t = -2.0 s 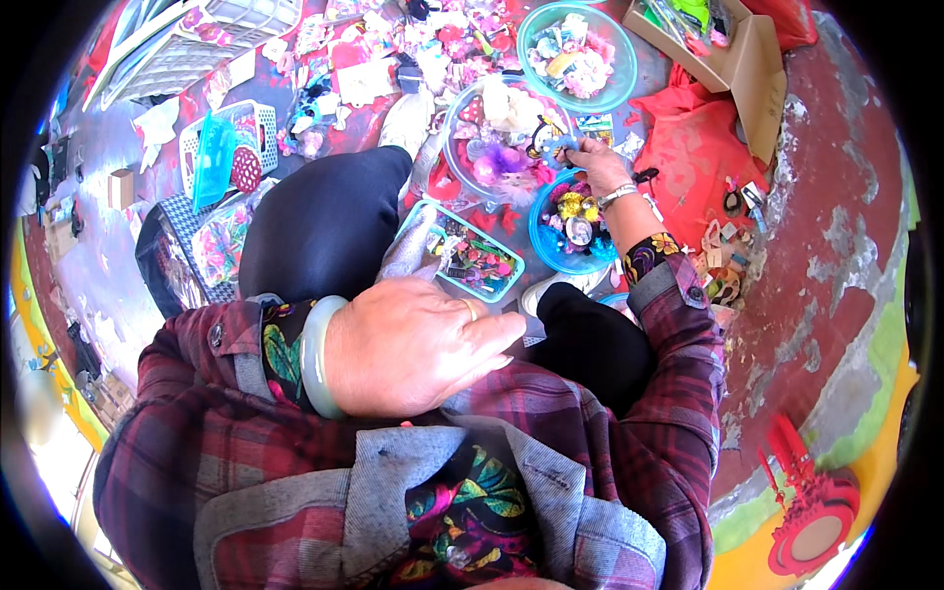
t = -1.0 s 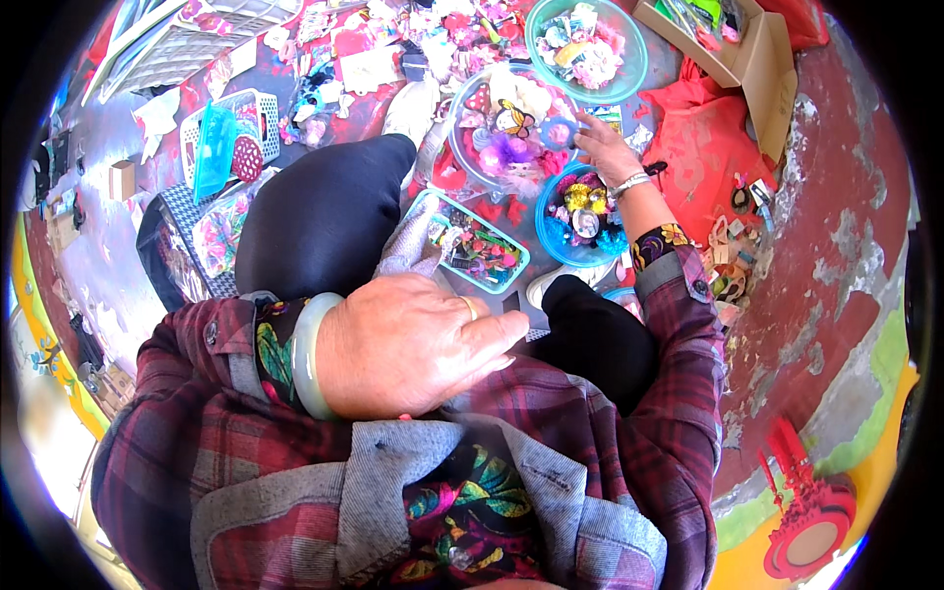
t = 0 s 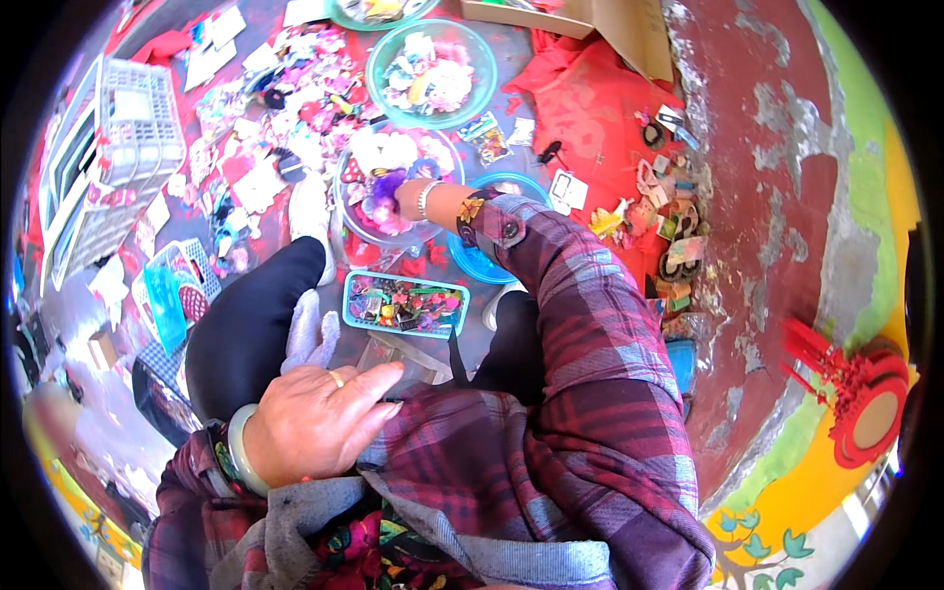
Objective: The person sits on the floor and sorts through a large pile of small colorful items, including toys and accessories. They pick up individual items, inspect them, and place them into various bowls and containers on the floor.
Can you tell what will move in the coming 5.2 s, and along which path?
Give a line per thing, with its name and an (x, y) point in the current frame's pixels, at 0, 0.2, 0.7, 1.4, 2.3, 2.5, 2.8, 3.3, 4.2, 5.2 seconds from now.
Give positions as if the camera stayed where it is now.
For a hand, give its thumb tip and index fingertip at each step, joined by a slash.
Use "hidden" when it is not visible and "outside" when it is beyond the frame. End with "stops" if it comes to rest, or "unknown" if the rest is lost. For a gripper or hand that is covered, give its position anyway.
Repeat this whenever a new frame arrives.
purple knit glove: (310, 333) (322, 336) (394, 323) (406, 289) (426, 274) (431, 273) (437, 275) (424, 304) (410, 335) (431, 308)
pale pink fluffy hair flower: hidden hidden (650, 171) (607, 180) (608, 156) (606, 153) (606, 153) (607, 159) (570, 166) (439, 200)
white scrunchie: hidden hidden hidden hidden hidden (601, 197) (617, 175) (614, 174) (607, 175) (538, 247)
left hand: (377, 414)/(392, 372) (380, 405)/(392, 368) (403, 321)/(415, 296) (408, 247)/(414, 239) (428, 231)/(433, 223) (430, 235)/(436, 224) (437, 242)/(441, 229) (424, 275)/(431, 259) (427, 295)/(426, 258) (423, 237)/(436, 223)
right hand: (402, 212)/(407, 204) (416, 195)/(413, 195) (611, 195)/(621, 190) (611, 180)/(610, 179) (599, 183)/(600, 172) (604, 194)/(604, 188) (621, 171)/(630, 161) (613, 171)/(613, 160) (598, 177)/(579, 173) (536, 231)/(493, 206)

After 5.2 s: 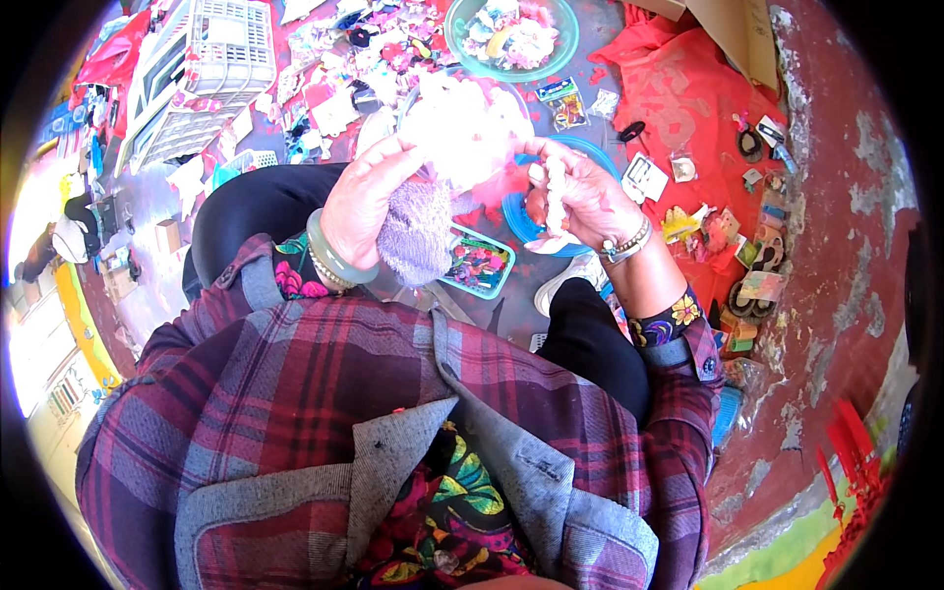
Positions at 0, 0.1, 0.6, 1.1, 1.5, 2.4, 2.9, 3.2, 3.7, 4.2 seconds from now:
purple knit glove: (416, 229) (415, 227) (399, 218) (382, 203) (397, 250) (382, 261) (380, 260) (383, 251) (417, 253) (437, 253)
pale pink fluffy hair flower: (460, 130) (448, 124) (424, 126) (374, 108) (446, 182) (482, 147) (471, 144) (482, 142) stops
white scrunchie: (555, 196) (546, 197) (582, 139) (638, 119) (498, 192) (503, 141) (486, 138) (414, 174) (449, 186) (472, 189)
left hand: (420, 155)/(441, 146) (419, 152)/(440, 143) (389, 147)/(404, 137) (355, 138)/(373, 127) (412, 190)/(431, 181) (404, 215)/(427, 211) (401, 211)/(421, 209) (402, 194)/(415, 180) (431, 194)/(439, 195) (460, 200)/(463, 203)
right hand: (549, 174)/(515, 145) (540, 176)/(510, 156) (592, 135)/(574, 98) (644, 117)/(637, 93) (490, 169)/(471, 153) (506, 126)/(497, 129) (492, 113)/(469, 124) (439, 161)/(421, 166) (664, 194)/(673, 201) (682, 239)/(682, 240)

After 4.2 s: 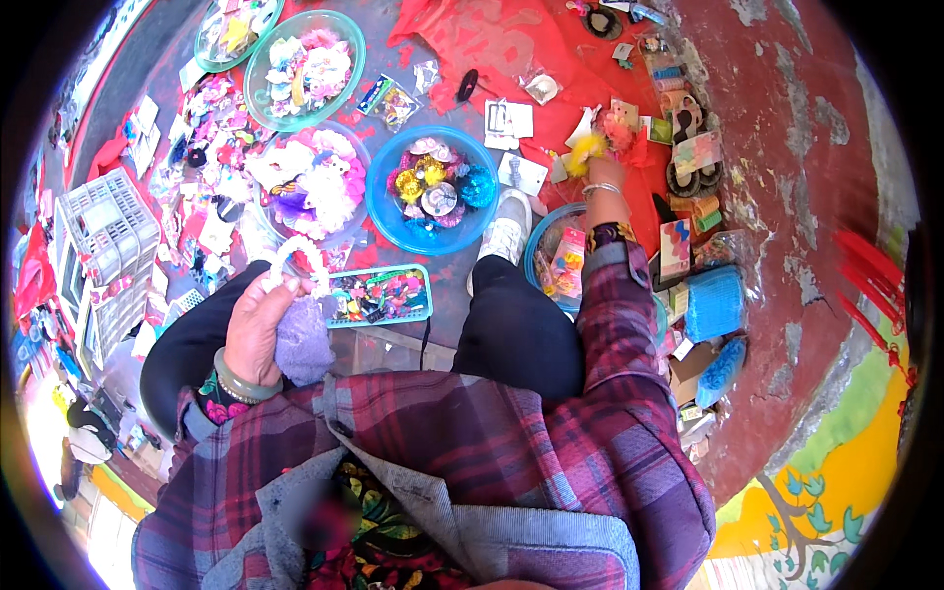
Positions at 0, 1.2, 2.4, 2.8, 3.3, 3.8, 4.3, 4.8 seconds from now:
purple knit glove: (302, 339) (266, 372) (307, 350) (308, 356) (305, 360) (294, 360) (299, 358) (318, 343)
white scrunchie: (299, 265) (268, 333) (315, 291) (317, 299) (314, 312) (300, 314) (306, 303) (327, 283)
yellow feather hair clip: (586, 149) (273, 218) stops
pink fluffy hair accessory: (619, 133) (619, 133) (590, 110) (531, 103) (312, 228) (304, 222) stops
left hand: (293, 283)/(301, 281) (264, 343)/(269, 339) (310, 303)/(314, 297) (309, 313)/(315, 306) (304, 326)/(311, 315) (296, 326)/(301, 320) (300, 315)/(303, 314) (319, 292)/(323, 291)
right hand: (587, 154)/(588, 154) (283, 212)/(283, 202) (590, 124)/(588, 117) (550, 115)/(544, 105) (326, 220)/(316, 217) (338, 236)/(304, 225) (596, 137)/(597, 131) (603, 154)/(608, 143)

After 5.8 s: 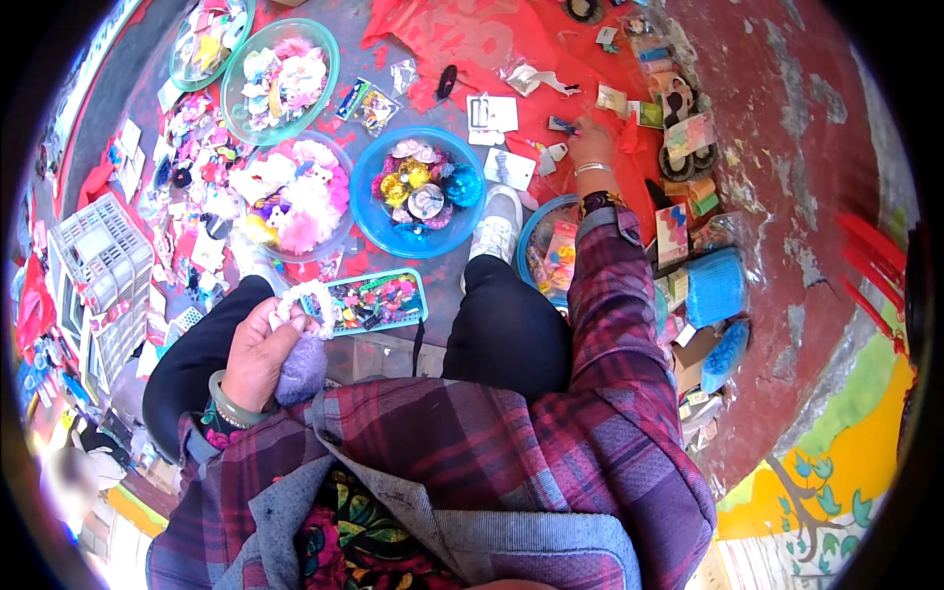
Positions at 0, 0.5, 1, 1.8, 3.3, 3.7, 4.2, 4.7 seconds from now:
purple knit glove: (301, 369) (300, 371) (293, 384) (254, 417) (308, 438) (302, 431) (300, 436) (261, 443)
white scrunchie: (305, 310) (303, 310) (290, 307) (204, 379) (248, 400) (257, 400) (259, 394) hidden
small pink and purple hair clip: (571, 139) (561, 135) (471, 159) (325, 439) (285, 416) (308, 401) (287, 150) hidden
navy dotted and striped bow clip: (562, 125) (554, 105) (472, 120) (282, 472) (264, 423) (256, 413) (246, 401) (206, 427)
left hand: (298, 320)/(302, 318) (297, 324)/(301, 318) (277, 329)/(295, 310) (215, 401)/(226, 368) (244, 410)/(262, 392) (236, 403)/(253, 390) (258, 403)/(267, 391) (201, 420)/(212, 403)
right hand: (575, 133)/(578, 120) (560, 109)/(552, 102) (482, 121)/(461, 110) (309, 437)/(267, 420) (288, 428)/(283, 413) (296, 394)/(293, 382) (281, 121)/(279, 136) (248, 394)/(253, 376)

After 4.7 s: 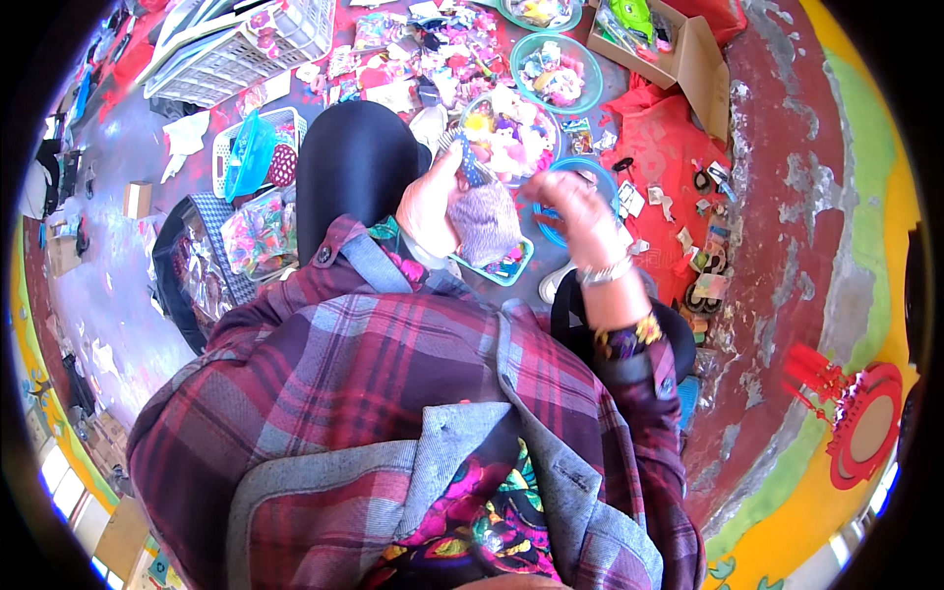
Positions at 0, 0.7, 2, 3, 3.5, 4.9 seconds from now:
purple knit glove: (485, 221) (538, 185) (583, 207) (571, 203) (559, 204) (562, 232)
white scrunchie: hidden hidden (530, 215) (521, 207) hidden (497, 218)
navy dotted and striped bow clip: (468, 159) hidden (553, 232) (525, 237) (510, 177) (511, 189)
left hand: (454, 153)/(487, 156) (538, 222)/(551, 197) (536, 254)/(537, 238) (527, 212)/(536, 214) (500, 170)/(503, 170) (499, 192)/(512, 173)
right hand: (549, 182)/(536, 180) (538, 225)/(551, 195) (616, 201)/(603, 184) (611, 191)/(587, 171) (567, 198)/(572, 161) (555, 229)/(565, 200)

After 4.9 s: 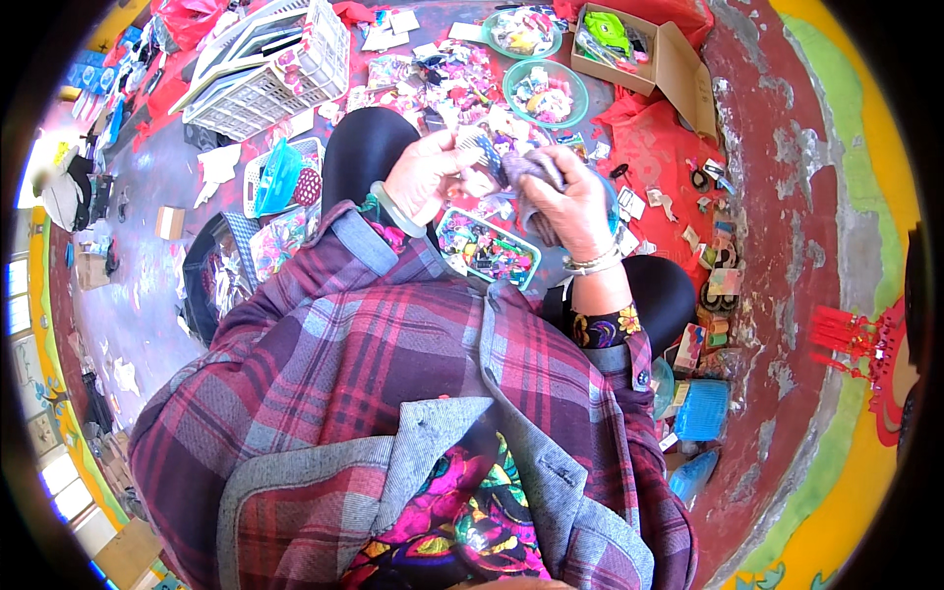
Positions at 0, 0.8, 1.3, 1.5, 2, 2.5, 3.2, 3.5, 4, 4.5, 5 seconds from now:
purple knit glove: (534, 184) (534, 190) (537, 210) (538, 210) (555, 204) (546, 222) (667, 262) (653, 251) (628, 234) (607, 228) (588, 217)
white scrunchie: (475, 177) (471, 186) (491, 200) (499, 198) (451, 142) (466, 163) (470, 160) (482, 181) hidden hidden hidden
navy dotted and striped bow clip: (484, 152) (490, 160) (505, 174) (510, 171) (462, 120) (481, 146) (706, 193) (680, 187) (638, 173) (616, 160) (597, 143)
left hand: (472, 152)/(484, 141) (474, 153)/(490, 147) (494, 169)/(510, 159) (499, 170)/(515, 159) (429, 111)/(447, 106) (450, 139)/(475, 121) (455, 142)/(470, 145) (477, 168)/(479, 167) (496, 147)/(499, 141) (548, 128)/(555, 131) (590, 160)/(600, 152)
right hand: (526, 181)/(532, 158) (522, 193)/(524, 164) (521, 198)/(520, 179) (530, 197)/(523, 175) (552, 173)/(549, 163) (534, 181)/(537, 155) (706, 214)/(703, 210) (684, 205)/(677, 203) (650, 190)/(643, 186) (622, 178)/(620, 171) (592, 175)/(596, 167)

